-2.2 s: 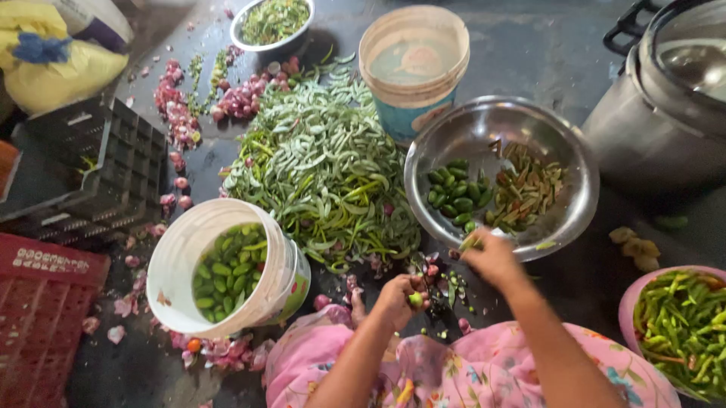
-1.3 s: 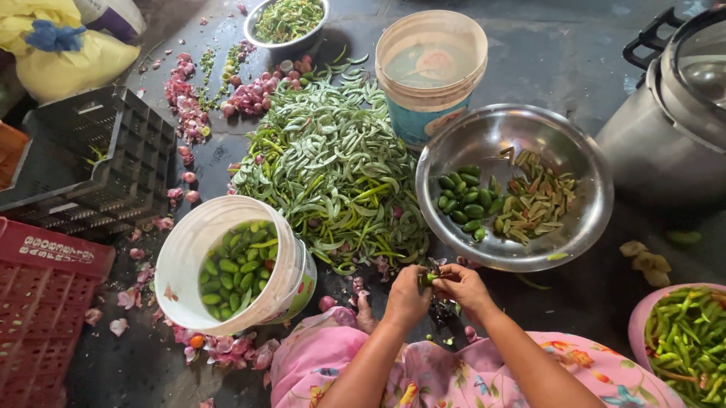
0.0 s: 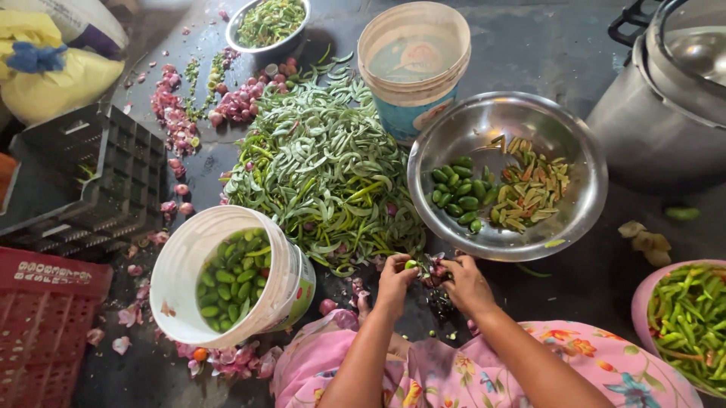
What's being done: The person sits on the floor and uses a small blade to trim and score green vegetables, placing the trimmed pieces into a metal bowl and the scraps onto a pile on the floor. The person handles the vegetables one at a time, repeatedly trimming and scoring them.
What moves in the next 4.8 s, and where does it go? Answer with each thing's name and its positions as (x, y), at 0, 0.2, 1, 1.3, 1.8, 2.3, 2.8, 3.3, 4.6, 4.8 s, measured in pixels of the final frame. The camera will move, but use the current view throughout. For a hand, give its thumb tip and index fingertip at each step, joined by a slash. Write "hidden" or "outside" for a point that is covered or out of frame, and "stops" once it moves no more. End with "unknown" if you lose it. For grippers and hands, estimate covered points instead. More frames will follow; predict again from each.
small green ivy gourd: (411, 265) (421, 269) (423, 268) (420, 272) (432, 277) (430, 272) stops
left hand: (414, 270)/(409, 257) (417, 270)/(417, 260) (422, 275)/(417, 264) (420, 278)/(417, 264) (430, 283)/(428, 268) (429, 280)/(426, 269) stops
right hand: (441, 283)/(441, 263) (431, 282)/(432, 270) (429, 271)/(430, 271) (430, 279)/(435, 275) (437, 286)/(438, 267) (438, 280)/(434, 263) (434, 281)/(428, 269) (430, 278)/(428, 262) (429, 283)/(430, 270) (431, 281)/(432, 268)

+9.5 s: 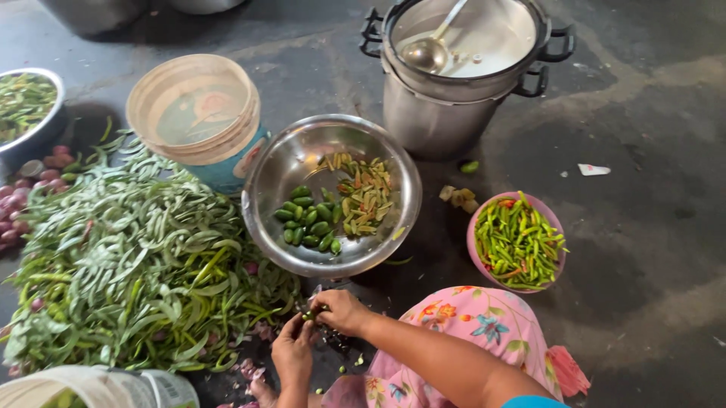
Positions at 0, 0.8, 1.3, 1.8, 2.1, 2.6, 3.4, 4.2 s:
left hand: (308, 322)/(306, 313) (309, 317)/(308, 314) (308, 321)/(306, 317) (308, 324)/(306, 316) (305, 327)/(303, 320) (306, 331)/(307, 325) outside outside/(172, 385)
right hand: (317, 316)/(315, 307) (317, 321)/(318, 309) (318, 317)/(317, 308) (313, 323)/(312, 311) (314, 320)/(308, 314) (311, 332)/(310, 321) (322, 256)/(308, 228) (324, 260)/(311, 245)

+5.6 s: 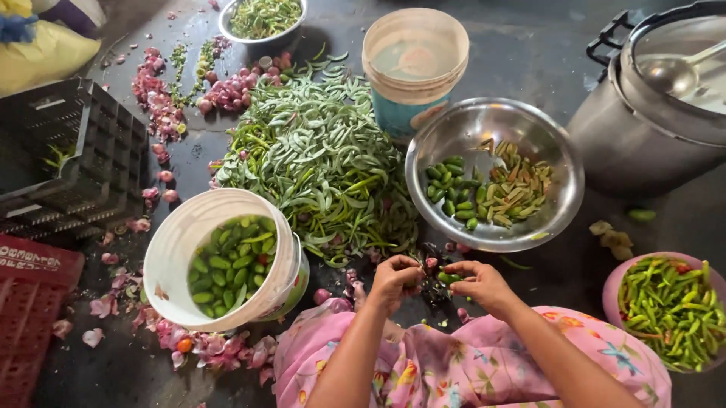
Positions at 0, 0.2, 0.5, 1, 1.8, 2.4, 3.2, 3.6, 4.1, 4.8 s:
small green ivy gourd: (448, 278) (434, 276) (430, 266) (427, 261) (429, 267) (447, 268) (431, 254) (429, 251) (421, 248) (430, 268)
left hand: (419, 267)/(415, 265) (425, 273)/(425, 262) (429, 274)/(427, 262) (428, 267)/(420, 254) (421, 267)/(422, 267) (413, 262)/(419, 264) (431, 262)/(429, 249) (426, 258)/(421, 243) (416, 256)/(415, 243) (418, 260)/(420, 260)
right hand: (454, 286)/(446, 269) (442, 282)/(436, 269) (439, 271)/(435, 262) (435, 267)/(433, 262) (443, 280)/(444, 263) (447, 279)/(446, 260) (437, 258)/(435, 247) (438, 254)/(436, 249) (430, 253)/(434, 250) (434, 277)/(432, 259)

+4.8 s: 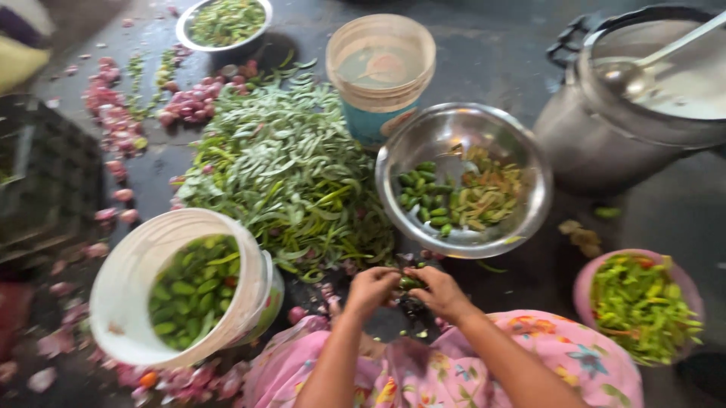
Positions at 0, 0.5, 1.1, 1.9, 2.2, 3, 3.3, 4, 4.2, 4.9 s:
small green ivy gourd: (408, 282) (401, 271) (403, 268) (400, 265) (399, 269) (417, 261) (418, 267) (416, 268) (415, 269) (411, 273)
left hand: (395, 274)/(398, 273) (387, 267)/(389, 261) (399, 277)/(398, 261) (400, 272)/(399, 266) (397, 272)/(401, 273) (387, 260)/(389, 256) (393, 261)/(393, 261) (412, 276)/(412, 270) (409, 274)/(410, 268) (404, 280)/(403, 272)
right hand: (413, 292)/(410, 272) (409, 281)/(407, 264) (412, 275)/(406, 263) (412, 269)/(405, 263) (407, 271)/(402, 270) (419, 262)/(417, 253) (420, 272)/(415, 262) (425, 273)/(421, 256) (422, 271)/(420, 259) (418, 274)/(420, 268)

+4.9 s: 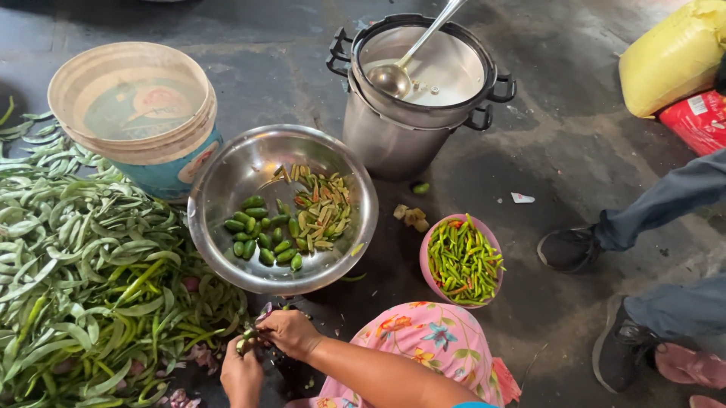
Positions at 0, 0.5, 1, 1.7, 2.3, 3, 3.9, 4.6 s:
small green ivy gourd: (252, 334) (252, 331) (254, 332) (251, 327) (234, 330) (227, 331) (232, 330) (236, 329)
small green ivy gourd: (242, 346) (241, 344) (242, 347) (251, 356) (221, 355) (213, 355) (214, 355) (214, 348)
left hand: (248, 343)/(244, 335) (254, 337)/(249, 331) (254, 342)/(252, 336) (244, 335)/(246, 329) (233, 343)/(224, 335) (227, 337)/(223, 333) stops
right hand: (258, 336)/(258, 328) (262, 334)/(258, 323) (260, 333)/(255, 326) (260, 330)/(255, 324) (250, 330)/(238, 327) (243, 329)/(235, 329) stops

